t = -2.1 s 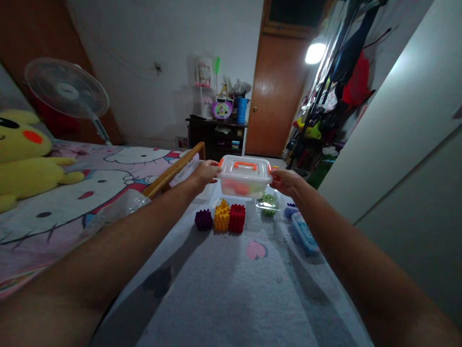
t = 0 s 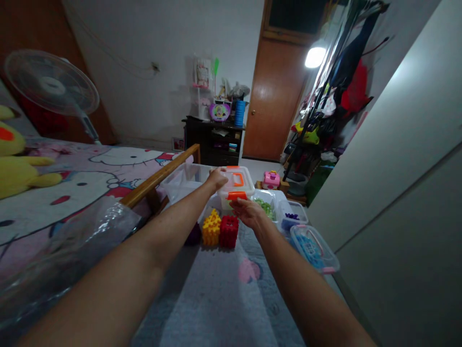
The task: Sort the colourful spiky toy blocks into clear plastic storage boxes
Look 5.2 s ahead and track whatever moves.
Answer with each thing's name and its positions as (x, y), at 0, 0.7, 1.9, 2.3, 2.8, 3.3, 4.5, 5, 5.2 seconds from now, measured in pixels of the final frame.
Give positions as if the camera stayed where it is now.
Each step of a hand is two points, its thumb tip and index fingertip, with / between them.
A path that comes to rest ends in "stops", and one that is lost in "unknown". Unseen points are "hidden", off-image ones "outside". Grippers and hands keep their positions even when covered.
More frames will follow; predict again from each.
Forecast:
large open clear plastic box: (188, 183) (188, 183) (182, 186) (182, 187) (183, 189) (174, 192) outside (256, 336) (257, 339)
right hand: (235, 200)/(237, 198) (238, 207)/(241, 210) (260, 224)/(258, 217) (260, 223)/(259, 215) (209, 198)/(202, 190) (204, 188)/(204, 192) outside/(310, 293) (320, 310)/(314, 278) (311, 301)/(306, 278)

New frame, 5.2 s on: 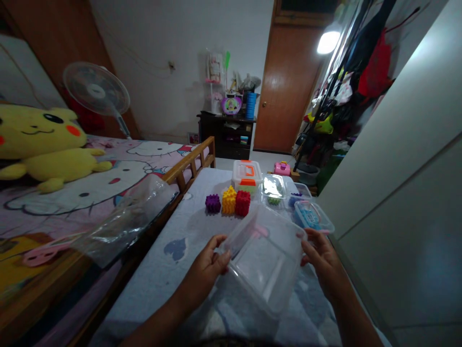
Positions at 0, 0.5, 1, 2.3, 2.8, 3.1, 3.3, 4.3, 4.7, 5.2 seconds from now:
large open clear plastic box: (263, 258) (255, 247) (254, 243) stops
stack of purple spiky blocks: (212, 200) (212, 200) (212, 200) (214, 197) (214, 196) (224, 196) (242, 216) (268, 246) stops
left hand: (230, 250)/(229, 240) (229, 213)/(227, 209) (210, 205)/(207, 193) (210, 208)/(214, 197) (211, 207)/(214, 196) (220, 206)/(224, 191) (237, 231)/(244, 212) (263, 258)/(270, 246) (261, 258)/(266, 243) (262, 253)/(269, 236)
right hand: (303, 240)/(302, 232) (292, 260)/(295, 248) (304, 247)/(299, 242) (288, 258)/(285, 251) (288, 258)/(286, 251) (288, 257)/(285, 250) (289, 259)/(283, 246) (294, 217)/(288, 211) (284, 243)/(274, 233) (284, 244)/(274, 235)

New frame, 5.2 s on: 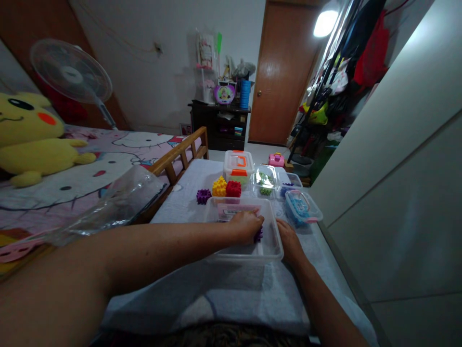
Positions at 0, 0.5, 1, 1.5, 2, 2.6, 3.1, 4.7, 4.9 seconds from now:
large open clear plastic box: (243, 231) (243, 231) (243, 231) (243, 231) (234, 233) stops
stack of purple spiky blocks: (257, 233) (257, 233) (257, 229) (248, 231) stops
stack of purple spiky blocks: (204, 197) (204, 197) (204, 197) (204, 197) (204, 197) (204, 197) (207, 194) (240, 253) (239, 252)
left hand: (252, 241)/(260, 225) (253, 245)/(261, 224) (257, 240)/(259, 221) (221, 243)/(225, 243) (199, 246)/(204, 253) (205, 185)/(211, 179) (206, 205)/(207, 199) (231, 263)/(241, 243) (230, 256)/(240, 237)

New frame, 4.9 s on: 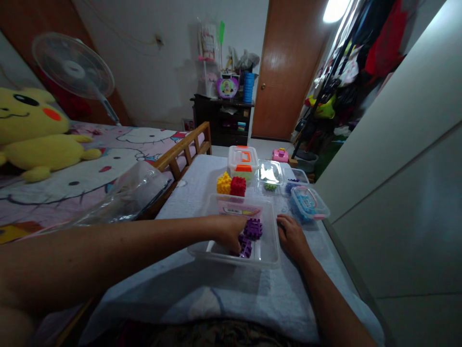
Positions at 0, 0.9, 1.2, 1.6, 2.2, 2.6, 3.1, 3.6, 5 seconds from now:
stack of purple spiky blocks: (244, 248) (251, 249) stops

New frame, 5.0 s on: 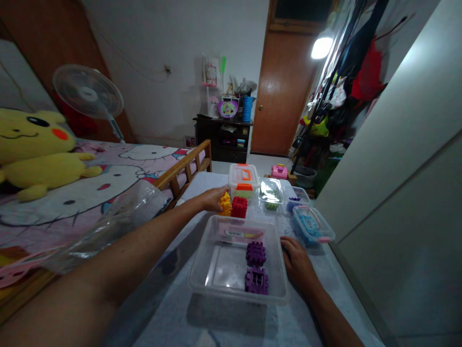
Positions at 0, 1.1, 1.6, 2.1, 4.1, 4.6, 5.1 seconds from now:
stack of yellow spiky blocks: (225, 200) (225, 193) (237, 262) hidden (243, 252) stops
left hand: (220, 211)/(230, 193) (221, 207)/(233, 177) (225, 276)/(257, 238) unknown

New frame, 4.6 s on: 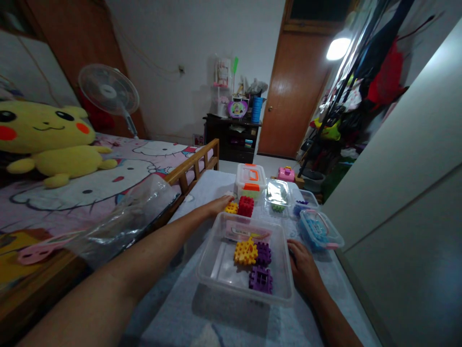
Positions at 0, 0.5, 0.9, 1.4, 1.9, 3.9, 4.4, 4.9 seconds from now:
stack of yellow spiky blocks: (232, 208) (232, 209) (219, 202) (237, 264) (232, 270) hidden (242, 272) (241, 273)
left hand: (232, 219)/(236, 204) (233, 215)/(232, 214) (219, 212)/(221, 203) (228, 277)/(246, 264) (223, 280)/(229, 278) unknown

